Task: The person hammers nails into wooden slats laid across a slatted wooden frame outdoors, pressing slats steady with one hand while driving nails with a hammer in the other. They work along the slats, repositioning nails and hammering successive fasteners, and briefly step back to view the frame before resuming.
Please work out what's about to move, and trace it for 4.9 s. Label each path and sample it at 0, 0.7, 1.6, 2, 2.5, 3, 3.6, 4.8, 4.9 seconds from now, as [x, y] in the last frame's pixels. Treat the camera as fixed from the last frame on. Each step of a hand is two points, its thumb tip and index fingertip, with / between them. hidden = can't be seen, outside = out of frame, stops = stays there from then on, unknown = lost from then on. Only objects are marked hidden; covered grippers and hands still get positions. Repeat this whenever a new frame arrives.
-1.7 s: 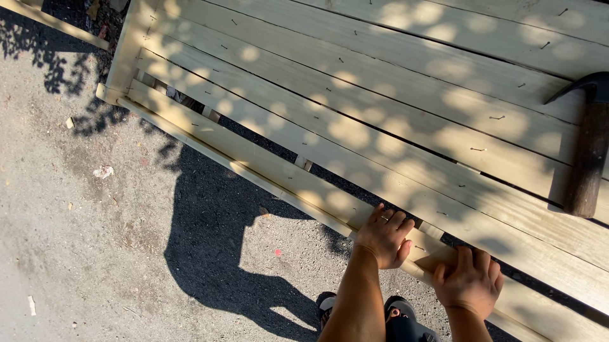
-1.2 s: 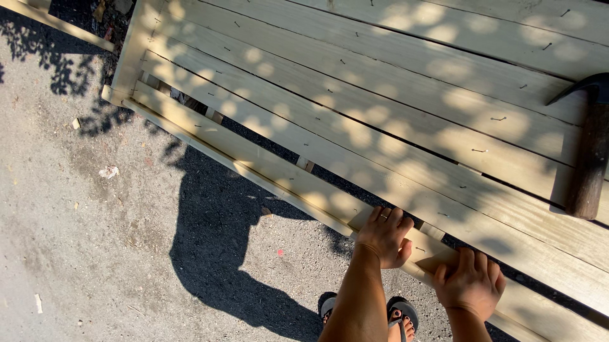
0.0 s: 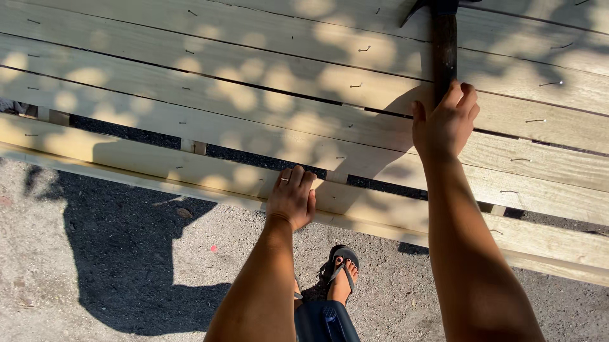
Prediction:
claw hammer with wooden handle: [444, 49] [405, 237] [368, 213] [370, 212] [365, 231] [384, 192] [429, 82] stops
long pale wooden slat: [324, 153] [324, 153] [324, 153] [324, 153] [324, 153] [324, 153] [329, 151] [335, 158] [333, 156]
left hand: [320, 183]/[321, 163] [319, 188]/[319, 169] [325, 185]/[325, 162] [332, 180]/[332, 162] [320, 183]/[319, 167] [325, 192]/[325, 168] [317, 197]/[324, 168] [332, 148]/[326, 118] [332, 149]/[326, 118]
right hand: [407, 85]/[460, 40] [368, 253]/[376, 241] [362, 221]/[366, 223] [361, 219]/[365, 226] [350, 231]/[358, 227] [373, 197]/[380, 211] [359, 165]/[386, 129] [350, 171]/[377, 136] [350, 172]/[376, 136]

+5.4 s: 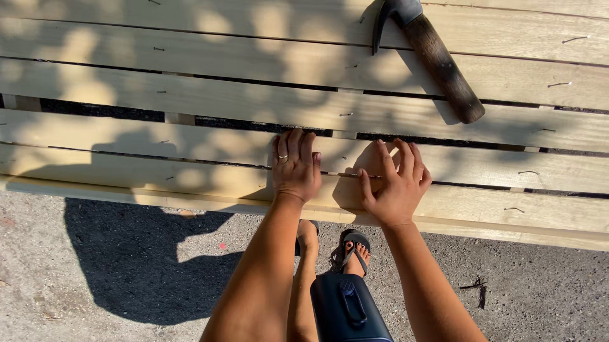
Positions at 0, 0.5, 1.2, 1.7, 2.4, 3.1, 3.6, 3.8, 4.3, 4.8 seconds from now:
claw hammer with wooden handle: [431, 51] [420, 48] [405, 218] [377, 198] [373, 194] [450, 34] stops
left hand: [329, 138]/[318, 106] [328, 141]/[319, 108] [329, 140]/[320, 109] [331, 137]/[322, 105] [331, 138]/[324, 108] [326, 141]/[317, 107] [327, 101]/[317, 56] [325, 103]/[315, 65] [325, 100]/[326, 69] [336, 131]/[342, 81]
right hand: [354, 154]/[378, 114] [410, 65]/[433, 52] [372, 225]/[383, 220] [361, 206]/[377, 209] [360, 202]/[375, 206] [371, 107]/[377, 74] [361, 107]/[394, 70] [361, 113]/[392, 73] [361, 127]/[385, 77] [362, 133]/[370, 91]

